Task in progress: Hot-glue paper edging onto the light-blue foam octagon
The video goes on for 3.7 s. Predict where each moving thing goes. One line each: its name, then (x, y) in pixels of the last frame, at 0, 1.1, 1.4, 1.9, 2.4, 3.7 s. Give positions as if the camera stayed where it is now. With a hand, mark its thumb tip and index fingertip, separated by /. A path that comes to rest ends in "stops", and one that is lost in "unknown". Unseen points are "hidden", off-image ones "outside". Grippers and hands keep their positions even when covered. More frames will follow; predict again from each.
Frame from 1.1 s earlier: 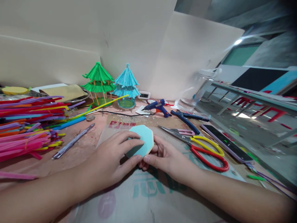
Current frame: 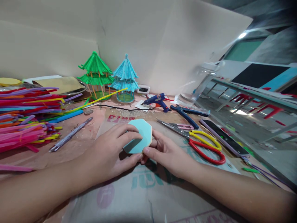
light-blue paper-covered foam octagon: (138, 137) (135, 141) (134, 144) stops
pink thread snips: (182, 127) (181, 124) (181, 123) (158, 143) (152, 158) (150, 157)
left hand: (139, 152)/(142, 141) (137, 156)/(139, 130) (139, 157)/(138, 134) (134, 159)/(141, 136) (134, 158)/(138, 134) (140, 159)/(139, 136)
right hand: (141, 150)/(138, 138) (163, 129)/(159, 131) (181, 127)/(177, 125) (165, 140)/(151, 134) (158, 162)/(147, 150) (156, 160)/(145, 148)

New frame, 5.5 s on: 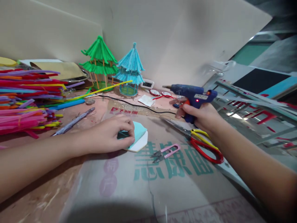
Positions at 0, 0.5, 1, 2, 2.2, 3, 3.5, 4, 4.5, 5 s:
dark-blue hot glue gun: (191, 94) hidden hidden (166, 140) (166, 138) (169, 133) (172, 134) (170, 137) (169, 141) (172, 136)

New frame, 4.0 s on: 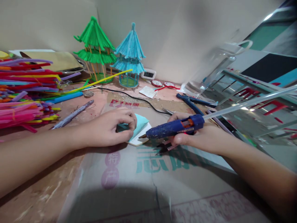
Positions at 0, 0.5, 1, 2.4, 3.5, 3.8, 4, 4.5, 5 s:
dark-blue hot glue gun: (175, 128) (173, 132) (176, 127) (174, 123) (175, 118) (174, 120) (174, 121) (173, 123) (172, 123)
left hand: (132, 132)/(130, 136) (131, 132)/(131, 136) (132, 132)/(130, 137) (132, 132)/(129, 136) (132, 133)/(128, 137) (132, 133)/(133, 137) (130, 133)/(131, 138) (139, 140)/(128, 137) (132, 127)/(124, 134)

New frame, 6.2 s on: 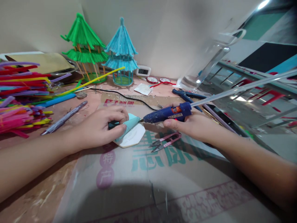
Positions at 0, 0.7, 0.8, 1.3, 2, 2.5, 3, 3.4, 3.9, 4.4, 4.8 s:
dark-blue hot glue gun: (169, 114) (173, 119) (172, 119) (171, 120) (168, 127) (167, 128) (167, 127) (169, 122) (170, 118) (169, 117) (171, 116)
right hand: (161, 122)/(160, 121) (167, 129)/(161, 125) (166, 130)/(162, 124) (165, 128)/(163, 120) (160, 137)/(160, 125) (161, 137)/(160, 125) (165, 137)/(165, 134) (164, 131)/(160, 121) (166, 125)/(161, 117) (165, 124)/(163, 120) (166, 125)/(166, 123)

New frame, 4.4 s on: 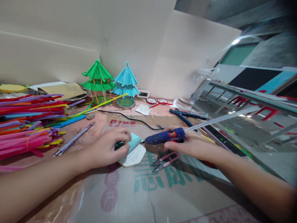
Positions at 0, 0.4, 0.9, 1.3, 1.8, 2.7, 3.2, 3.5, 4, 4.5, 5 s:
dark-blue hot glue gun: (167, 137) (168, 137) (167, 135) (166, 134) (166, 135) (168, 141) (167, 144) (167, 145) (167, 144) (164, 151) (155, 153)
right hand: (163, 144)/(162, 139) (164, 145)/(164, 143) (162, 141)/(162, 138) (161, 141)/(162, 136) (160, 141)/(161, 135) (164, 148)/(161, 141) (163, 154)/(163, 147) (163, 155)/(162, 149) (163, 153)/(161, 142) (158, 161)/(158, 149) (149, 164)/(150, 150)

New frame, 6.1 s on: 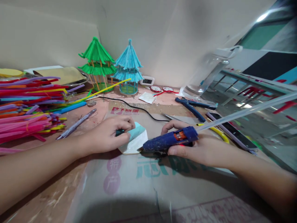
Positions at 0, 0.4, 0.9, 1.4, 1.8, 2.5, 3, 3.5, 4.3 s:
dark-blue hot glue gun: (171, 140) (175, 138) (176, 136) (178, 129) (178, 125) (175, 96) (161, 91) (160, 90) (164, 87)
left hand: (128, 135)/(123, 140) (129, 134)/(122, 139) (128, 135)/(123, 139) (129, 134)/(124, 140) (131, 135)/(124, 141) (138, 147)/(147, 139) (137, 134)/(143, 127) (131, 126)/(137, 116) (130, 143)/(137, 122)
right hand: (165, 150)/(164, 137) (172, 149)/(167, 138) (172, 145)/(166, 134) (173, 137)/(170, 127) (170, 133)/(171, 128) (170, 101)/(171, 99) (158, 95)/(161, 96) (157, 98)/(161, 98) (162, 131)/(160, 131)

